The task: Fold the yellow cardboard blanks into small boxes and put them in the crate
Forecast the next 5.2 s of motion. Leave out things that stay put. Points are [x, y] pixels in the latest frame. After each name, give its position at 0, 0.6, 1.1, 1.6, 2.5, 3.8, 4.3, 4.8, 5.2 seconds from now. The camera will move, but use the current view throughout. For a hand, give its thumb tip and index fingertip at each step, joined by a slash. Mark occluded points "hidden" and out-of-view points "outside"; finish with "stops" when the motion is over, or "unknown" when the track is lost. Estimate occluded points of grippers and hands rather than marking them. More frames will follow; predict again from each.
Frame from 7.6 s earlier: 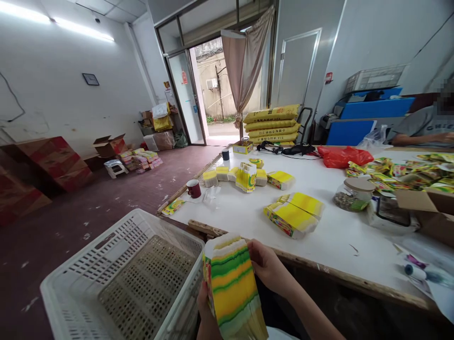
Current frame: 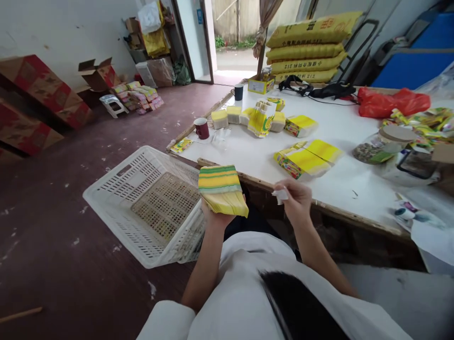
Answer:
stack of yellow cardboard blanks: [222, 191] [215, 196] [211, 188] [201, 189] hidden [233, 197] [243, 204] [243, 217] [259, 185]
left hand: [212, 183]/[226, 178] [231, 185]/[235, 177] [189, 186]/[206, 175] [191, 187]/[196, 181] unknown
right hand: [277, 184]/[278, 196] [248, 204]/[245, 204] [236, 222]/[233, 228] [229, 260]/[228, 271] [290, 183]/[281, 184] [290, 221]/[293, 222] [263, 206]/[242, 180] [255, 219]/[227, 189] [258, 179]/[248, 169]

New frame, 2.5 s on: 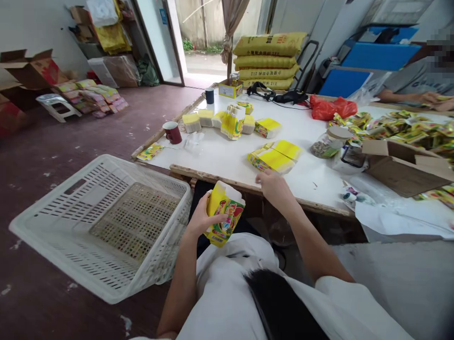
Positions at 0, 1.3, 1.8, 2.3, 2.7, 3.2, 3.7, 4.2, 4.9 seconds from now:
stack of yellow cardboard blanks: hidden [208, 205] [218, 211] [216, 226] [232, 189] [224, 189] [215, 156] [211, 155] [196, 150]
right hand: [262, 183]/[254, 185] [266, 218]/[269, 219] [240, 208]/[217, 185] [231, 224]/[200, 197] [231, 183]/[222, 174] [220, 183]/[216, 179] [219, 146]/[217, 153] [217, 157]/[214, 163] [226, 157]/[225, 163]

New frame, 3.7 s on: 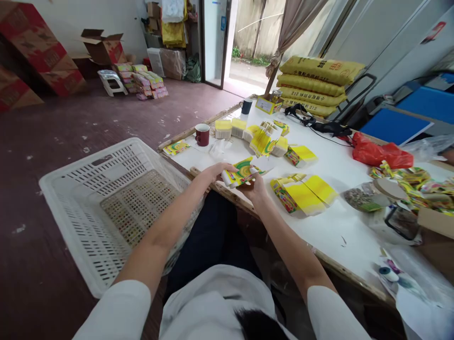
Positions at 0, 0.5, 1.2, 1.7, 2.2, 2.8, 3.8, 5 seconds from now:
stack of yellow cardboard blanks: [241, 174] [235, 169] [222, 159] [223, 151] [221, 155] [221, 156] [224, 160] [233, 154]
right hand: [248, 164]/[243, 170] [244, 178]/[238, 181] [252, 178]/[248, 183] [241, 157]/[239, 156] [229, 159]/[231, 155] [227, 161]/[230, 156] [240, 157]/[236, 162] [221, 180]/[224, 175]

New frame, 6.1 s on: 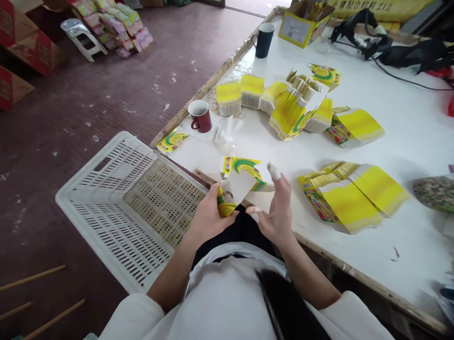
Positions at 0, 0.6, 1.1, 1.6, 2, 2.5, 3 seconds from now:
yellow cardboard box blank: [232, 195] [243, 206] [230, 204] [230, 202] [224, 204] [178, 190] [178, 190]
yellow cardboard box blank: hidden hidden hidden hidden hidden [241, 166] [212, 200]
left hand: [239, 213]/[229, 186] [240, 217]/[240, 197] [228, 211]/[225, 192] [231, 212]/[224, 188] [225, 211]/[217, 191] [205, 197]/[193, 181] [201, 209]/[213, 188]
right hand: [245, 204]/[250, 181] [241, 206]/[231, 181] [239, 209]/[226, 196] [233, 213]/[230, 190] [232, 210]/[228, 185] [254, 177]/[255, 172] [234, 208]/[240, 199]

